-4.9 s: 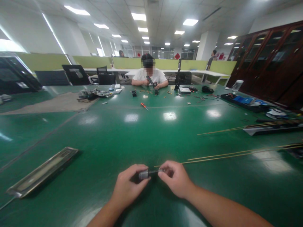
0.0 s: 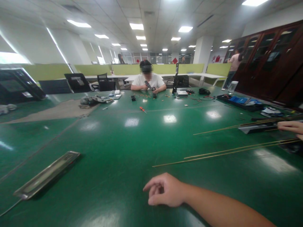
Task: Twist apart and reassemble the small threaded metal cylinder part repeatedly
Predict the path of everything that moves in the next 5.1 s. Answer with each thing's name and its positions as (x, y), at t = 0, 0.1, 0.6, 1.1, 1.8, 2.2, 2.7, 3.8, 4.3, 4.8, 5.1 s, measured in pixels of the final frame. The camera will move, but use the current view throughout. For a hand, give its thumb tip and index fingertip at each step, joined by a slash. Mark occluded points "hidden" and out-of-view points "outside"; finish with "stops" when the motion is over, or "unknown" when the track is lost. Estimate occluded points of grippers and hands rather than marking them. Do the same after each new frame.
small black and silver threaded metal cylinder: hidden hidden hidden (106, 180) (145, 169) (150, 174) stops
right hand: (147, 208)/(142, 194) (147, 208)/(142, 193) (148, 208)/(142, 193) (150, 194)/(146, 182) (158, 182)/(153, 165) (157, 181)/(153, 169) (156, 179)/(154, 175) (155, 177)/(154, 175) stops

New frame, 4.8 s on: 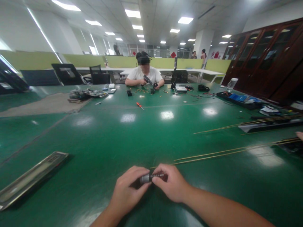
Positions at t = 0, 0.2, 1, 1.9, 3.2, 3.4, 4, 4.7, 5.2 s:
small black and silver threaded metal cylinder: (147, 178) (147, 178) (147, 178) (147, 178) (145, 176) (145, 176) (144, 176) (143, 175) (142, 174)
left hand: (149, 181)/(150, 174) (148, 180)/(149, 173) (148, 180)/(149, 173) (147, 180)/(148, 173) (146, 179)/(147, 172) (146, 178)/(146, 171) (145, 178)/(146, 170) (144, 177)/(145, 170) (143, 177)/(143, 170)
right hand: (154, 180)/(153, 179) (154, 179)/(154, 178) (154, 179)/(154, 178) (154, 178)/(154, 178) (155, 177)/(155, 176) (155, 177)/(155, 176) (155, 175)/(155, 175) stops

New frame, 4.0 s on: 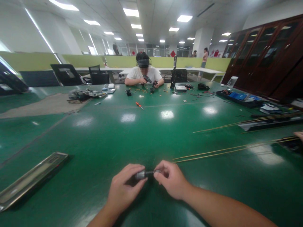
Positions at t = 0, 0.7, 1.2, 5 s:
right hand: (155, 174)/(155, 174) (155, 173)/(156, 174) (155, 173)/(156, 173) (156, 202)/(146, 198)

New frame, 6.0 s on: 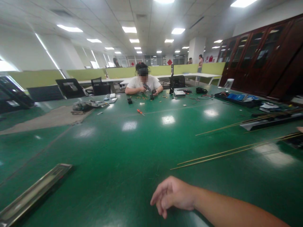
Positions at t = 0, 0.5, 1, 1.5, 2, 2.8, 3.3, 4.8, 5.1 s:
small black and silver threaded metal cylinder: hidden hidden (149, 184) (152, 186) stops
right hand: (162, 209)/(152, 206) (157, 200)/(153, 191) (161, 191)/(155, 175) (159, 189)/(156, 186) (160, 190)/(159, 188) (160, 191)/(161, 189) (160, 191)/(161, 189) (159, 187)/(161, 185) (160, 188)/(161, 185)

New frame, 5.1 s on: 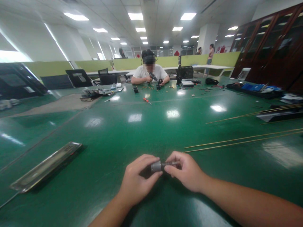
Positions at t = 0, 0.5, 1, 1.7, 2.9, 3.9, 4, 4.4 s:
small black and silver threaded metal cylinder: (158, 166) (157, 166) (157, 166) (156, 165) (153, 163) stops
left hand: (160, 171)/(160, 162) (159, 170)/(160, 161) (158, 170)/(159, 161) (158, 169)/(159, 160) (151, 164)/(156, 159) (150, 162)/(154, 158) stops

